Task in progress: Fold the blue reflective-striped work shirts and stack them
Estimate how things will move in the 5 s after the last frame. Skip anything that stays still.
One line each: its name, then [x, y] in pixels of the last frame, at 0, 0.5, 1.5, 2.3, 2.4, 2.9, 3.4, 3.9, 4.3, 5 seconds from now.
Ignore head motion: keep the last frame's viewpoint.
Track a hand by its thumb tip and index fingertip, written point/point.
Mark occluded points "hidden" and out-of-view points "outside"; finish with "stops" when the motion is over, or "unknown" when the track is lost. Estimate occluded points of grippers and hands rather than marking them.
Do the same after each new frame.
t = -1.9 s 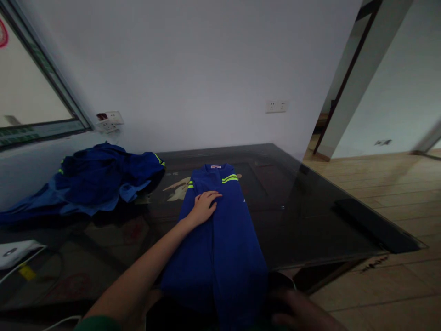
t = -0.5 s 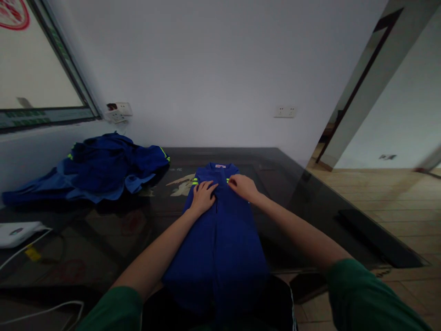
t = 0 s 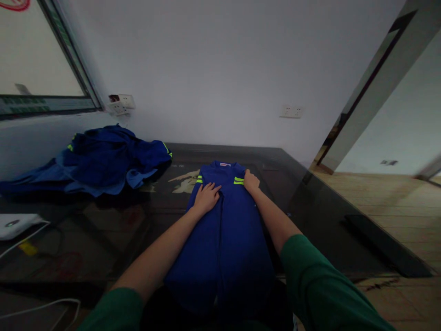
blue work shirt with reflective stripes: [222, 225] [224, 222] [225, 210] [225, 214] [223, 212] [223, 224] stops
left hand: [218, 193]/[221, 187] [233, 203]/[238, 194] [239, 216]/[244, 202] [230, 199]/[237, 194] [219, 193]/[226, 186] [218, 195]/[222, 193] [216, 196]/[221, 196] [221, 196]/[224, 197] [221, 198]/[224, 198] [218, 198]/[226, 194]
right hand: [247, 174]/[246, 174] [243, 167]/[242, 166] [238, 166]/[242, 168] [240, 164]/[241, 163] [233, 165]/[233, 166] [231, 197]/[227, 199] [232, 193]/[228, 193] [229, 195]/[226, 193] [231, 193]/[227, 193] [239, 172]/[237, 171]

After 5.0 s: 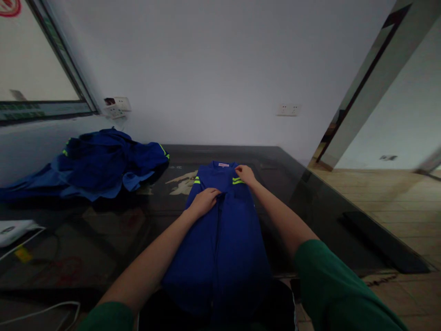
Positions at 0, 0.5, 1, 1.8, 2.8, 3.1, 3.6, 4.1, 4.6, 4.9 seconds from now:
left hand: [215, 199]/[223, 194] [213, 197]/[222, 194] [217, 199]/[224, 193] [222, 196]/[223, 191] [225, 191]/[226, 195] [222, 196]/[223, 199] [217, 208]/[223, 201] [220, 206]/[221, 198] [225, 207]/[225, 197] [226, 208]/[224, 197]
right hand: [236, 171]/[234, 171] [239, 172]/[240, 171] [227, 190]/[226, 190] [226, 193]/[226, 190] [229, 190]/[228, 189] [226, 191]/[225, 194] [224, 194]/[224, 193] [224, 192]/[224, 191] [224, 194]/[222, 187] [228, 192]/[223, 186]

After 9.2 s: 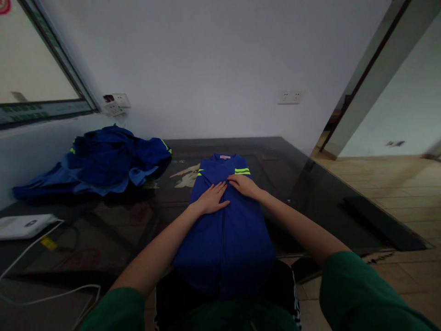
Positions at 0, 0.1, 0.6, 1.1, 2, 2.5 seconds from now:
right hand: [230, 182]/[226, 179] [228, 191]/[225, 184] [228, 191]/[227, 182] [229, 191]/[228, 182] [224, 196]/[222, 187] [225, 197]/[222, 188]

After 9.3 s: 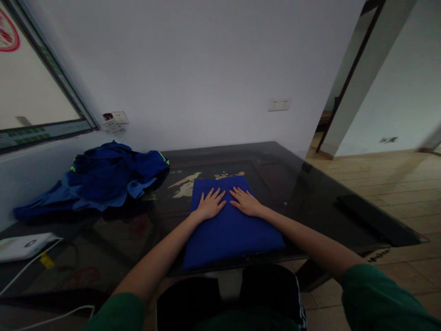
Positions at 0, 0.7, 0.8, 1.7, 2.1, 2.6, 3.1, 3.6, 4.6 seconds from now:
blue work shirt with reflective stripes: [226, 214] [222, 202] [223, 204] [224, 204] [223, 204] [222, 204] [223, 204] [224, 205] hidden
left hand: [226, 202]/[225, 192] [227, 218]/[229, 205] [227, 221]/[229, 206] [229, 241]/[229, 213] [223, 248]/[223, 214] unknown
right hand: [230, 202]/[229, 191] [230, 217]/[227, 203] [231, 220]/[228, 205] [232, 237]/[227, 214] [228, 238]/[224, 214] [219, 240]/[215, 216] [245, 220]/[245, 204] [258, 202]/[255, 191] unknown

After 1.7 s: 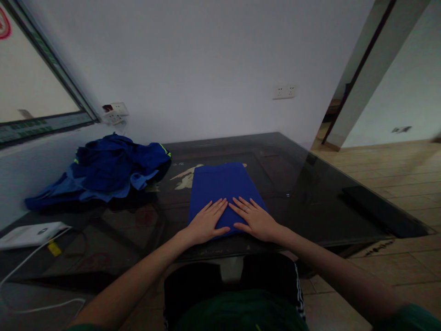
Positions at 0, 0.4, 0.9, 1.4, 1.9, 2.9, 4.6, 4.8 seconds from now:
blue work shirt with reflective stripes: [225, 195] [224, 195] [223, 195] [224, 195] [225, 195] hidden [307, 160] [307, 160]
left hand: [230, 230]/[230, 203] [224, 237]/[224, 205] unknown
right hand: [233, 226]/[228, 205] [229, 227]/[225, 205] [221, 230]/[217, 206] [246, 210]/[246, 195] [259, 193]/[257, 182] unknown

